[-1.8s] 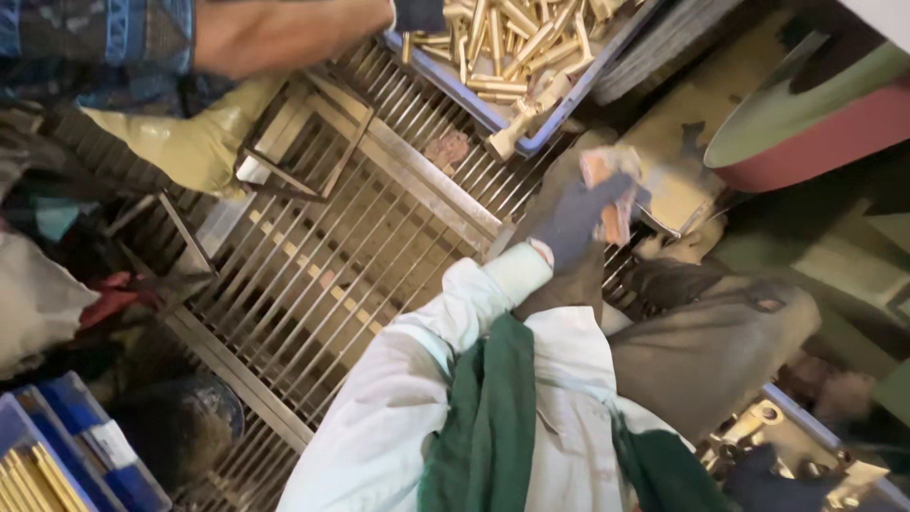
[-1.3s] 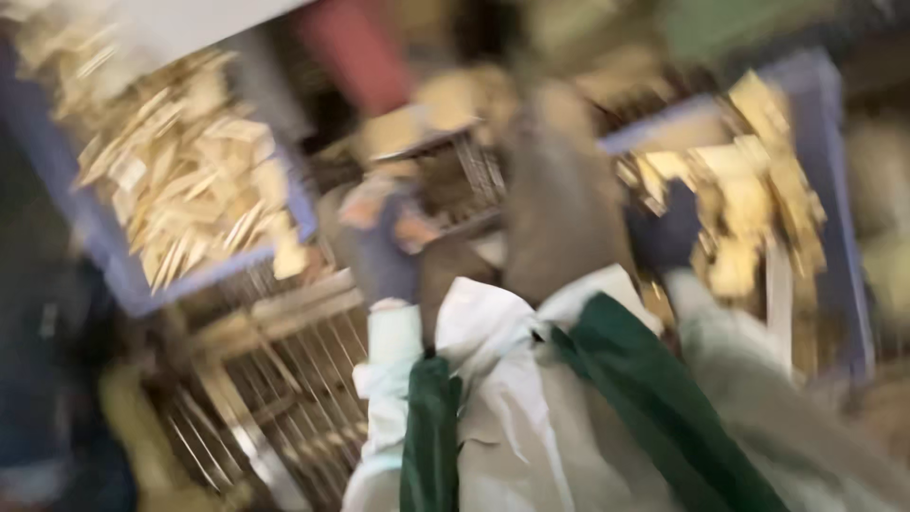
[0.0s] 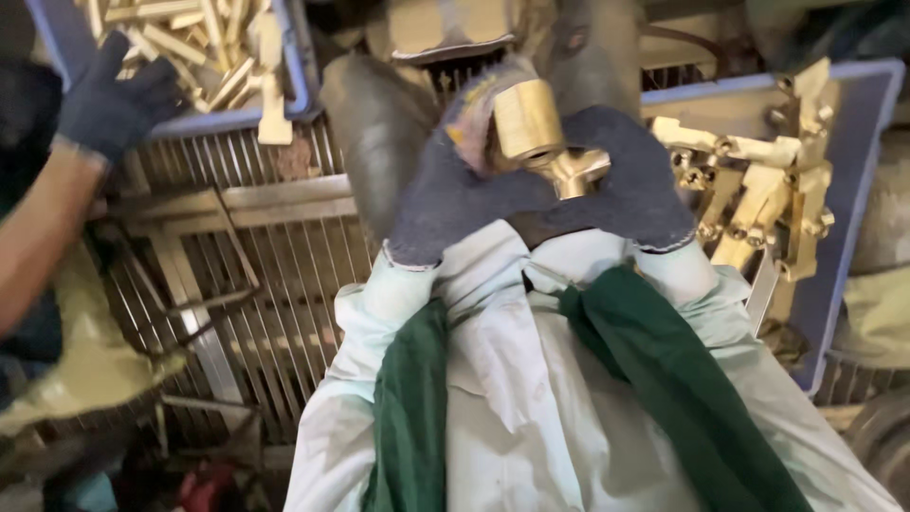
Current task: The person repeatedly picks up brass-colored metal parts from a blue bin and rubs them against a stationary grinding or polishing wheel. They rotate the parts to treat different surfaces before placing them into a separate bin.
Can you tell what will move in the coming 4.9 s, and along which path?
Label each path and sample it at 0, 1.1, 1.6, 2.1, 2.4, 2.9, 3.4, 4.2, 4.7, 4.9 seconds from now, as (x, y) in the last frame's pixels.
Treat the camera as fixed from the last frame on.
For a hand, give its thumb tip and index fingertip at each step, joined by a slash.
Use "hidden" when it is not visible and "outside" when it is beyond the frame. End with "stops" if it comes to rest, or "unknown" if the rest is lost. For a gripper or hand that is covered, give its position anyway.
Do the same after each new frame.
brass faucet body: (555, 154) (461, 72) (451, 67) (463, 62) (468, 76) (455, 78) (455, 76) (460, 71) (475, 85) (491, 146)
orange and pink rag pad: (476, 114) (432, 20) (423, 19) (420, 39) (427, 67) (429, 18) (428, 24) (428, 22) (422, 46) (447, 148)
left hand: (533, 183)/(502, 91) (463, 36)/(433, 6) (452, 14)/(457, 22) (466, 65)/(444, 2) (479, 97)/(442, 20) (454, 23)/(447, 7) (451, 25)/(453, 20) (452, 25)/(454, 19) (466, 64)/(451, 37) (503, 169)/(448, 78)
right hand: (543, 208)/(570, 134) (442, 105)/(448, 56) (436, 94)/(445, 69) (448, 119)/(454, 65) (448, 130)/(451, 68) (439, 101)/(445, 60) (439, 100)/(445, 63) (445, 99)/(443, 56) (468, 143)/(466, 94) (488, 203)/(483, 119)

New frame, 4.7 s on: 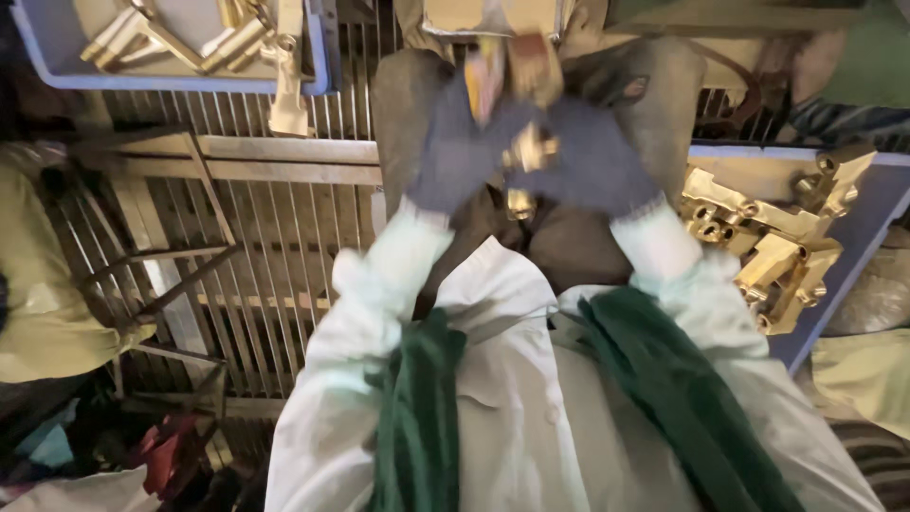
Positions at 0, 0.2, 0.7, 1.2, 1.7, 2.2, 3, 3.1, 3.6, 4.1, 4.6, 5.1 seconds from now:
brass faucet body: (530, 128) (544, 213) (541, 236) (536, 216) (541, 119) (505, 105) (508, 104) (525, 99) (536, 105) (500, 108) (501, 108) (509, 107)
orange and pink rag pad: (483, 78) (507, 225) (568, 362) (467, 196) (504, 89) (486, 34) (483, 44) (486, 97) (499, 111) (482, 37) stops
left hand: (531, 112)/(516, 72) (559, 253)/(527, 158) (555, 315)/(589, 303) (520, 245)/(508, 182) (546, 131)/(523, 66) (515, 56)/(510, 47) (521, 75)/(513, 35) (522, 120)/(514, 59) (543, 153)/(525, 70) (513, 59)/(500, 30) (512, 54)/(508, 46) (518, 57)/(514, 40)
right hand: (508, 183)/(515, 128) (521, 254)/(534, 171) (548, 267)/(558, 236) (533, 275)/(538, 194) (504, 170)/(527, 102) (482, 134)/(493, 85) (480, 136)/(497, 70) (488, 154)/(506, 85) (492, 151)/(514, 81) (474, 135)/(489, 78) (480, 135)/(489, 88) (485, 136)/(494, 84)

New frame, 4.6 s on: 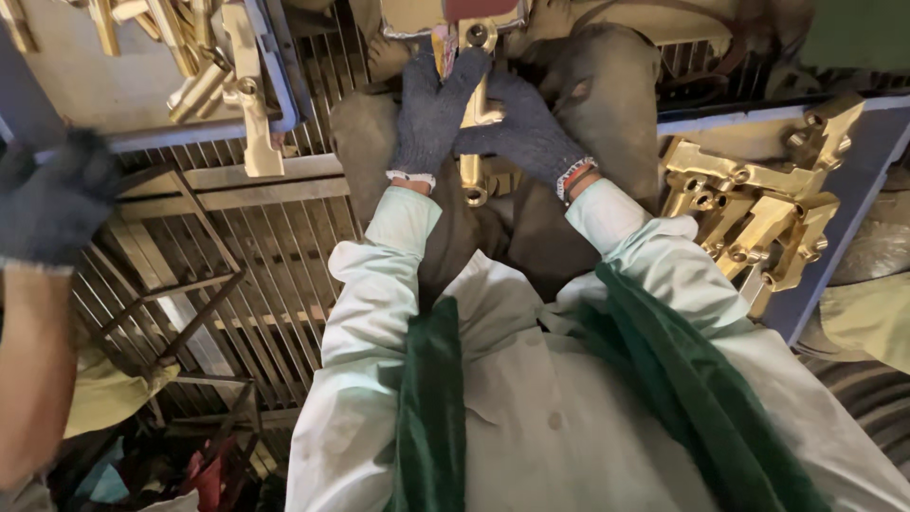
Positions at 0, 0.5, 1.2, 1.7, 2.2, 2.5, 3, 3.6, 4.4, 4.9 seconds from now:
brass faucet body: (475, 114) (482, 113) (494, 122) (542, 290) (574, 296) (522, 151) (474, 112) (537, 211) (493, 131) (482, 93)
orange and pink rag pad: (444, 50) (446, 53) (441, 66) (504, 311) (531, 324) (480, 161) (443, 49) (454, 183) (432, 47) (429, 39)
left hand: (477, 60)/(472, 49) (484, 63)/(477, 44) (490, 79)/(484, 66) (546, 310)/(519, 246) (560, 322)/(549, 263) (523, 186)/(489, 119) (481, 57)/(475, 39) (500, 211)/(492, 161) (466, 49)/(466, 51) (450, 36)/(451, 47)
right hand: (458, 145)/(460, 95) (462, 147)/(464, 92) (482, 168)/(475, 120) (537, 287)/(517, 229) (538, 262)/(524, 207) (491, 197)/(490, 143) (459, 137)/(453, 107) (513, 276)/(527, 200) (477, 181)/(471, 113) (470, 127)/(459, 97)

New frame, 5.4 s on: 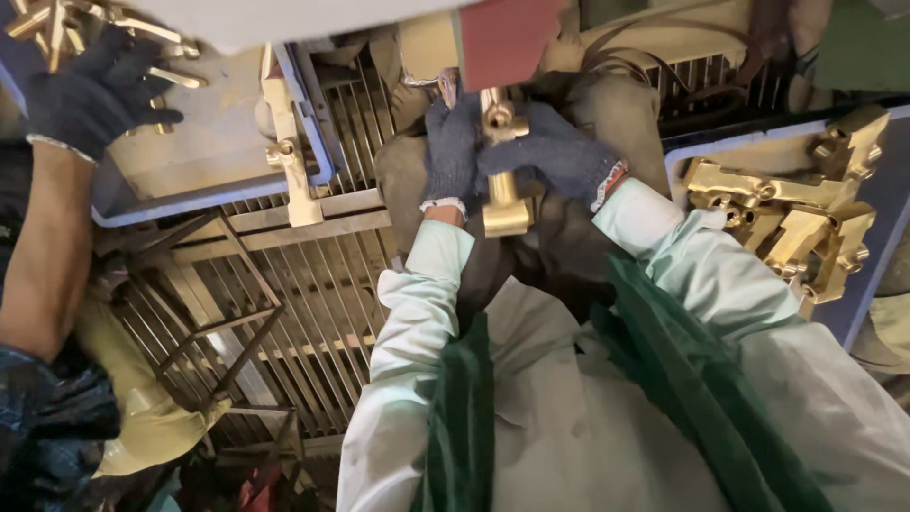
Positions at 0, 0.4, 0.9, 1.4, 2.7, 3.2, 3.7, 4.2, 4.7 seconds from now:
brass faucet body: (500, 125) (508, 170) (502, 154) (501, 109) (513, 160) (504, 143) (542, 238) (589, 251) (549, 269)
orange and pink rag pad: (448, 88) (439, 109) (444, 99) (443, 82) (454, 110) (449, 99) (488, 240) (542, 346) (474, 257)
left hand: (468, 87)/(473, 84) (472, 110)/(476, 113) (465, 97)/(475, 97) (458, 71)/(477, 72) (494, 121)/(474, 97) (473, 88)/(480, 103) (561, 270)/(530, 209) (537, 315)/(555, 290) (545, 277)/(523, 228)
right hand: (489, 161)/(479, 135) (498, 216)/(488, 146) (490, 200)/(483, 160) (491, 137)/(483, 106) (501, 212)/(497, 133) (501, 179)/(489, 149) (558, 261)/(538, 216) (595, 298)/(585, 235) (551, 315)/(561, 251)

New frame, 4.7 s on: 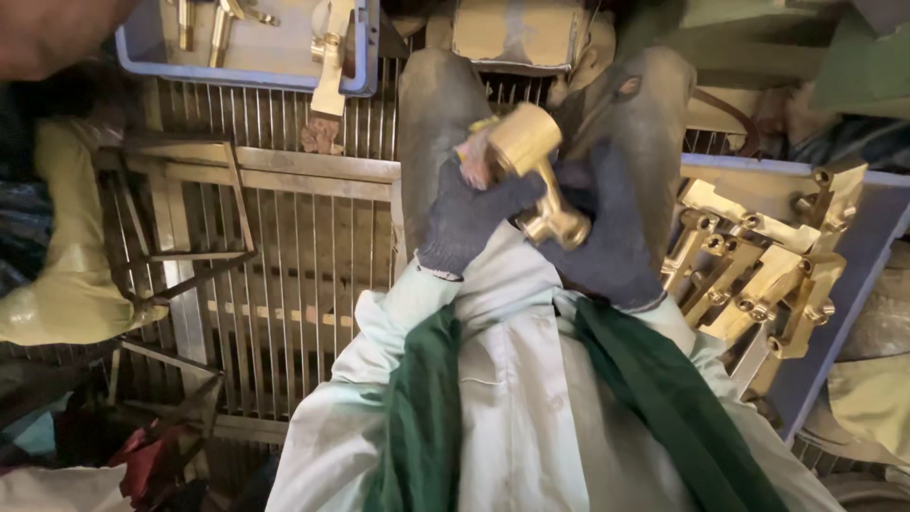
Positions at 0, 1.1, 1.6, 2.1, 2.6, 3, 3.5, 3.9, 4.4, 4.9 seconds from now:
brass faucet body: (543, 185) (532, 116) (524, 80) (521, 119) (515, 120) (523, 83) (532, 106) (544, 145) (532, 132) (518, 120)
orange and pink rag pad: (475, 156) (497, 46) (484, 48) (485, 55) (473, 47) (478, 47) (490, 53) (494, 141) (482, 130) (477, 52)
left hand: (537, 191)/(528, 143) (528, 48)/(526, 54) (500, 50)/(499, 59) (507, 62)/(508, 71) (500, 56)/(501, 53) (496, 43)/(503, 57) (513, 52)/(518, 58) (519, 136)/(527, 82) (510, 130)/(509, 84) (506, 53)/(505, 57)
right hand: (533, 232)/(560, 164) (499, 147)/(503, 82) (505, 77)/(496, 73) (499, 145)/(497, 103) (492, 150)/(498, 87) (498, 94)/(491, 80) (504, 130)/(500, 106) (517, 163)/(531, 104) (517, 158)/(520, 121) (492, 149)/(497, 108)

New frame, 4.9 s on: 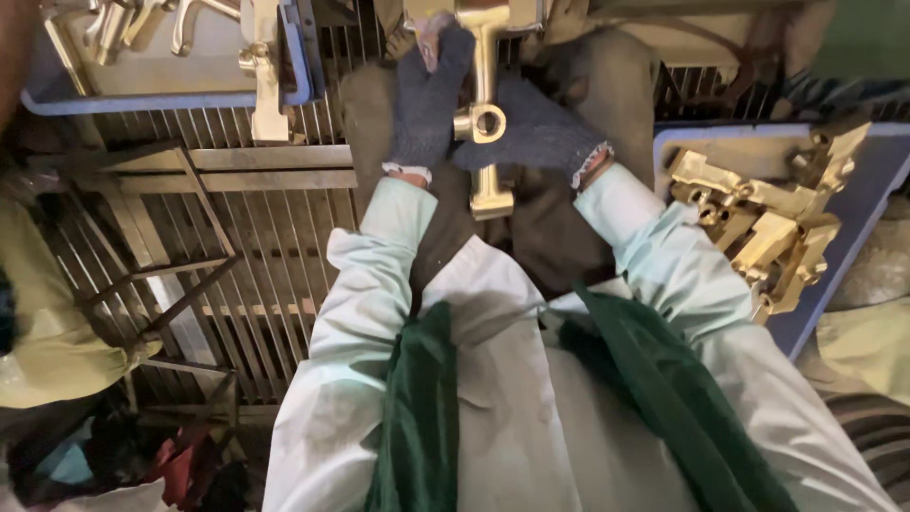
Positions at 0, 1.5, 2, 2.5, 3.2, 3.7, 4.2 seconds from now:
brass faucet body: (486, 117) (505, 210) (522, 211) (600, 166) (591, 18) (586, 15) (596, 46)
orange and pink rag pad: (431, 38) (428, 212) (377, 174) (444, 149) (465, 30) (460, 24) (452, 55)
left hand: (463, 40)/(463, 38) (477, 246)/(472, 221) (399, 190)/(410, 159) (492, 192)/(490, 139) (496, 35)/(502, 23) (492, 28)/(498, 25) (492, 86)/(481, 63)
right hand: (462, 161)/(461, 108) (533, 231)/(545, 171) (611, 258)/(623, 173) (676, 163)/(709, 158) (655, 38)/outside outside (690, 84)/(716, 71)

